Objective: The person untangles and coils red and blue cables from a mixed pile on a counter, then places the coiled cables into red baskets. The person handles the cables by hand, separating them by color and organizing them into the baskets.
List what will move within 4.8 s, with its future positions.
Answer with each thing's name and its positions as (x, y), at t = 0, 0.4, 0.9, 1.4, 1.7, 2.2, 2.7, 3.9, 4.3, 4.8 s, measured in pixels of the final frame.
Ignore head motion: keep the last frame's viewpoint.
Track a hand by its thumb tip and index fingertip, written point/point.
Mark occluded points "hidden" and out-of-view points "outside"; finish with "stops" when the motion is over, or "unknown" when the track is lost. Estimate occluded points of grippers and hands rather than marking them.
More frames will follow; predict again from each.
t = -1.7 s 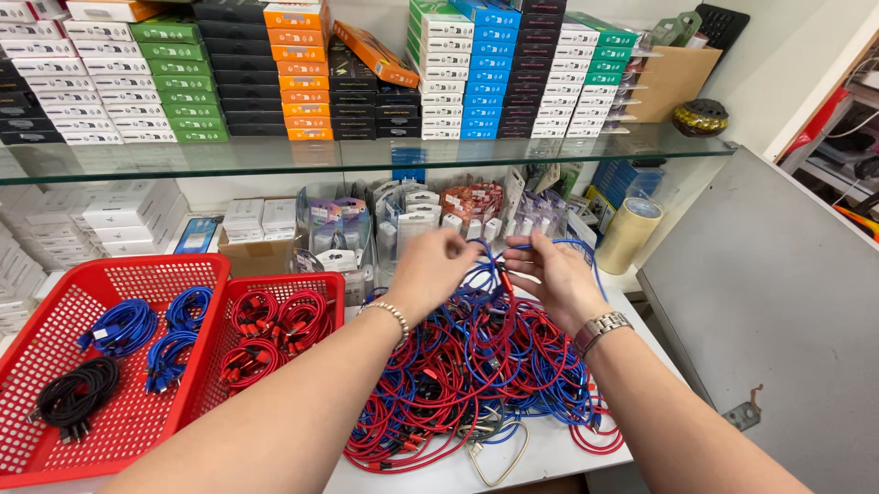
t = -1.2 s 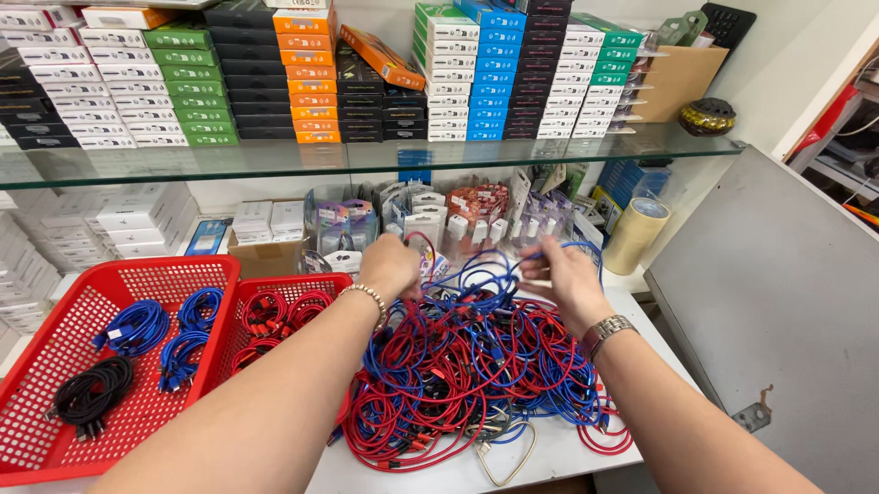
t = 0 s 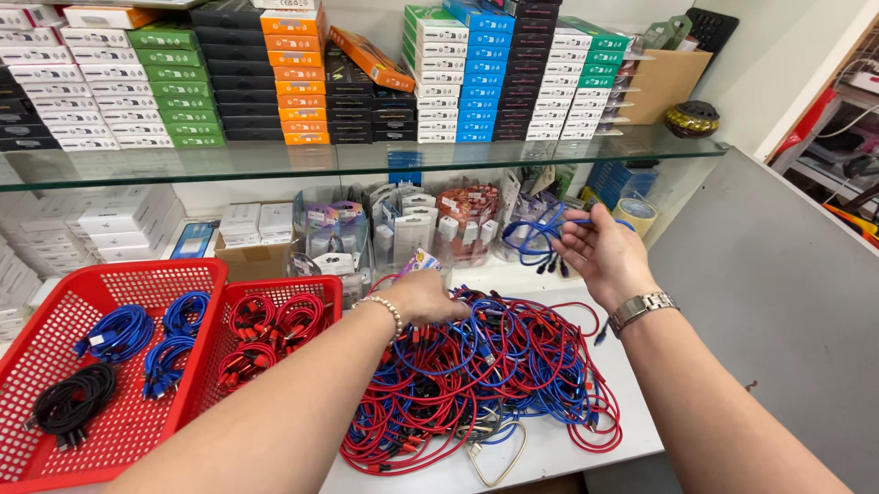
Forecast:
blue braided charging cable: (538, 239) (510, 256) (499, 258) (478, 274) (510, 278) (508, 284) (489, 254) (469, 285) (477, 272) (462, 265)
left hand: (470, 317)/(434, 319) (496, 230)/(510, 236) (478, 228)/(493, 233) (430, 232)/(444, 233) (491, 250)/(503, 252) (491, 269)/(497, 254) (443, 239)/(454, 242) (412, 221)/(423, 230) (441, 252)/(452, 253) (390, 223)/(408, 223)
right hand: (599, 203)/(571, 216) (566, 221)/(539, 234) (507, 238)/(521, 258) (519, 270)/(522, 275) (513, 251)/(506, 259) (494, 239)/(489, 250) (550, 240)/(528, 243) (539, 343)/(539, 365) (542, 330)/(542, 288) (527, 327)/(528, 336)

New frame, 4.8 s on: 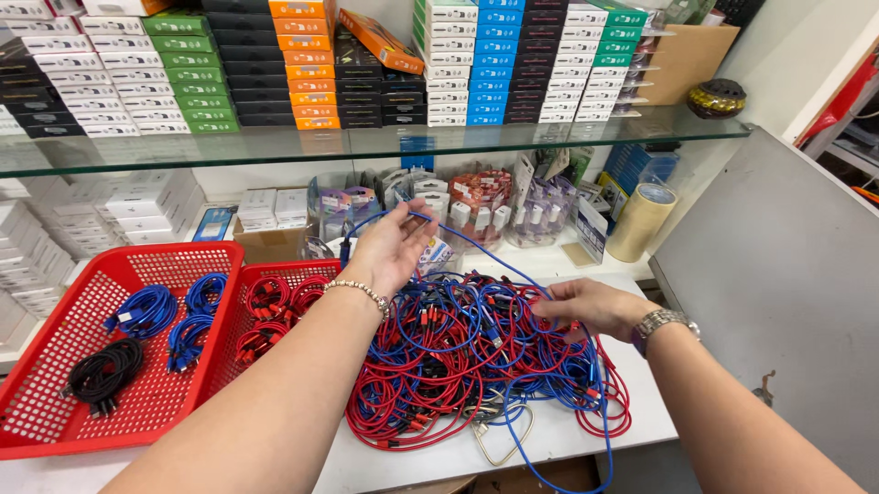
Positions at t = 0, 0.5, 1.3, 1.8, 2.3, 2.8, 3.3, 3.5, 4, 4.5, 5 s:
blue braided charging cable: (474, 247) (440, 221) (416, 207) (426, 208) (399, 195) (381, 205) (300, 266) (346, 242) (356, 199) (333, 288) (289, 259)
left hand: (403, 204)/(420, 204) (433, 204)/(441, 213) (390, 183)/(410, 199) (379, 226)/(398, 236) (362, 224)/(371, 255) (362, 212)/(393, 237) (308, 203)/(326, 216) (337, 250)/(358, 261) (310, 126)/(327, 139) (339, 316)/(325, 324) (299, 293)/(297, 284)
right hand: (539, 309)/(540, 319) (489, 224)/(467, 230) (446, 215)/(438, 232) (457, 181)/(457, 172) (461, 172)/(456, 179) (451, 187)/(449, 190) (353, 283)/(350, 309) (401, 199)/(393, 215) (380, 212)/(376, 236) (389, 311)/(396, 308) (403, 274)/(419, 288)

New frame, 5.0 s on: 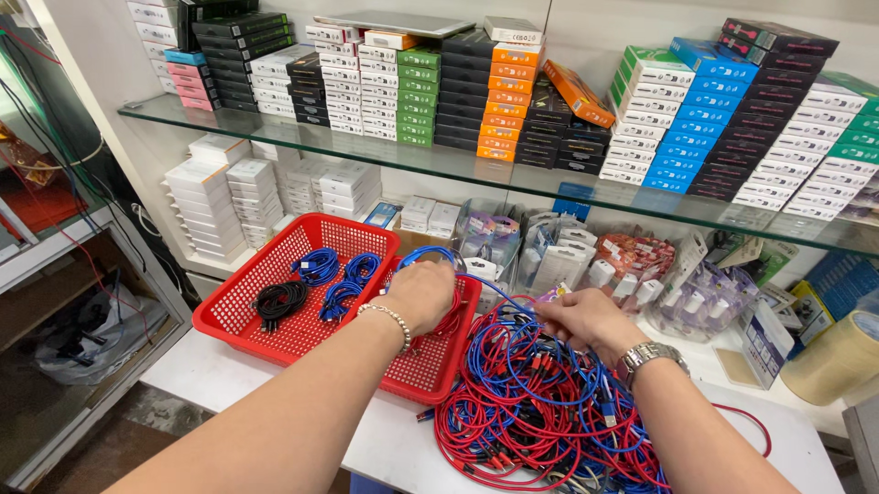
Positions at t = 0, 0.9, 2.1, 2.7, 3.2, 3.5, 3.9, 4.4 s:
blue braided charging cable: (439, 261) (450, 248) (344, 201) (478, 311) (474, 241) (497, 287) (505, 249) (486, 236)
left hand: (437, 292)/(437, 284) (474, 240)/(478, 262) (343, 168)/(364, 168) (495, 305)/(492, 329) (498, 198)/(511, 218) (529, 258)/(525, 307) (525, 194)/(534, 217) (498, 218)/(484, 244)
right hand: (533, 309)/(542, 327) (499, 294)/(493, 321) (516, 335)/(511, 343) (607, 263)/(602, 264) (473, 322)/(462, 346) (556, 267)/(548, 279) (496, 275)/(487, 273) (495, 264)/(486, 259)

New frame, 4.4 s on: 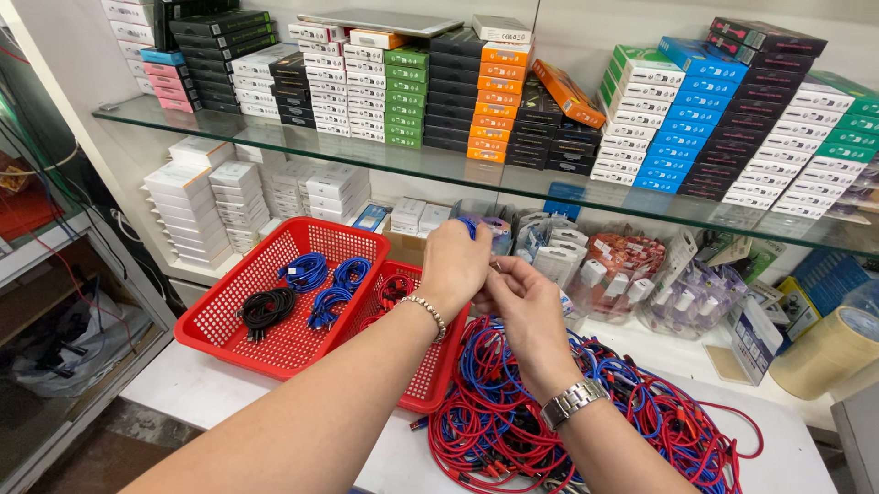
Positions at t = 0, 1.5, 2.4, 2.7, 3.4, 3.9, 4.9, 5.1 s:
blue braided charging cable: (474, 240) (478, 285) (496, 275) (481, 266) (400, 248) (344, 242) (331, 240) (336, 244)
left hand: (486, 221)/(472, 247) (501, 242)/(495, 252) (488, 273)/(480, 252) (477, 270)/(474, 274) (390, 255)/(391, 254) (338, 255)/(340, 254) (337, 255)/(327, 254) (367, 238)/(367, 243)
right hand: (484, 269)/(475, 263) (486, 279)/(479, 257) (503, 275)/(500, 279) (497, 267)/(494, 268) (428, 256)/(429, 256) (367, 245)/(374, 242) (357, 243)/(362, 243) (372, 240)/(379, 240)

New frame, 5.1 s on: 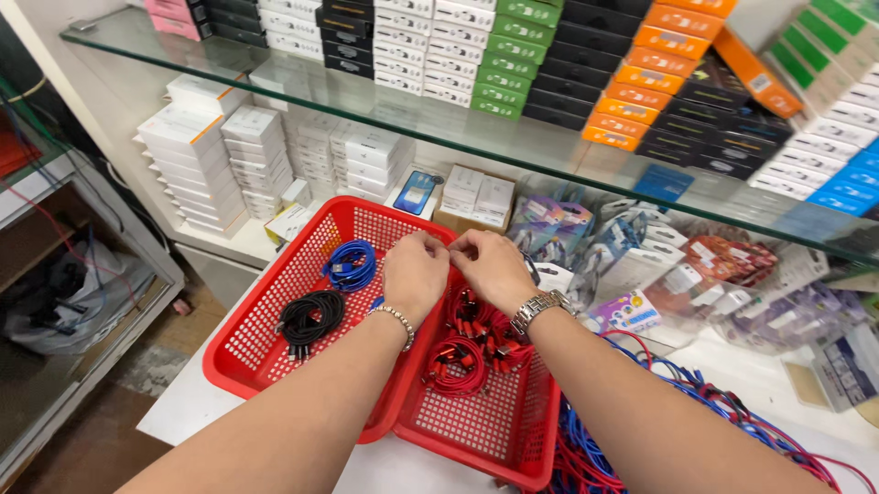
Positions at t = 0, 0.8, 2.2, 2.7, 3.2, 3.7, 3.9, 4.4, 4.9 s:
blue braided charging cable: (411, 267) (418, 283) stops
red braided charging cable: hidden (673, 404) (786, 378) (760, 372) outside outside outside (820, 379) (785, 318)
left hand: (441, 248)/(439, 252) (670, 360)/(660, 364) (779, 344)/(777, 353) (662, 282)/(656, 286) outside (846, 317)/(869, 342) (835, 294)/(834, 309) (847, 341)/(853, 367) (631, 241)/(646, 253)
right hand: (452, 254)/(456, 250) (692, 431)/(684, 427) outside/(847, 472) outside outside outside/(861, 469) outside outside/(878, 345) outside

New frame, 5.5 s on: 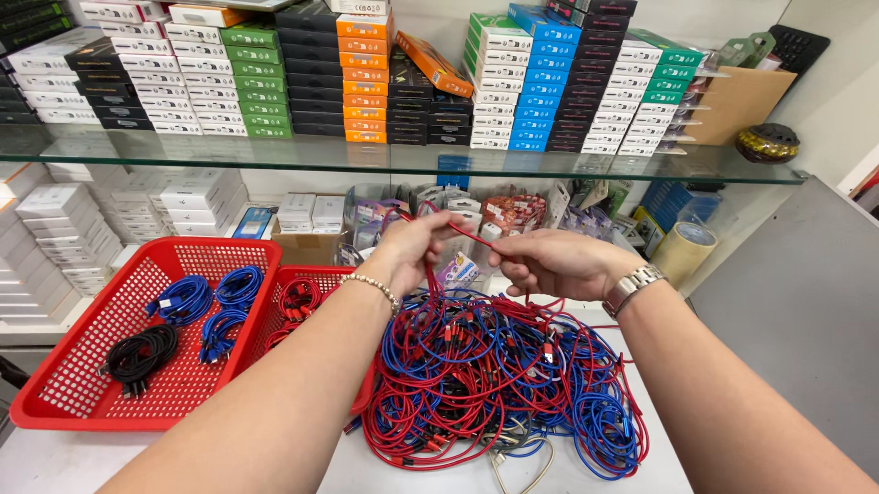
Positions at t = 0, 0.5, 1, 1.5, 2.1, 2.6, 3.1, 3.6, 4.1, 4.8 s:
red braided charging cable: (467, 240) (456, 231) (445, 247) (459, 216) (475, 271) (458, 251) (497, 278) (489, 262) (488, 229) (452, 248)
left hand: (449, 213)/(461, 219) (410, 201)/(438, 230) (419, 244)/(430, 253) (394, 238)/(397, 245) (476, 207)/(494, 251) (427, 219)/(441, 226) (492, 233)/(510, 249) (491, 244)/(491, 258) (485, 207)/(509, 228) (459, 190)/(478, 194)
right hand: (496, 241)/(497, 265) (515, 213)/(506, 231) (485, 234)/(499, 208) (571, 163)/(558, 179) (536, 288)/(537, 242) (516, 259)/(509, 278) (518, 245)/(488, 260) (545, 259)/(535, 256) (547, 220)/(535, 233) (450, 313)/(449, 339)

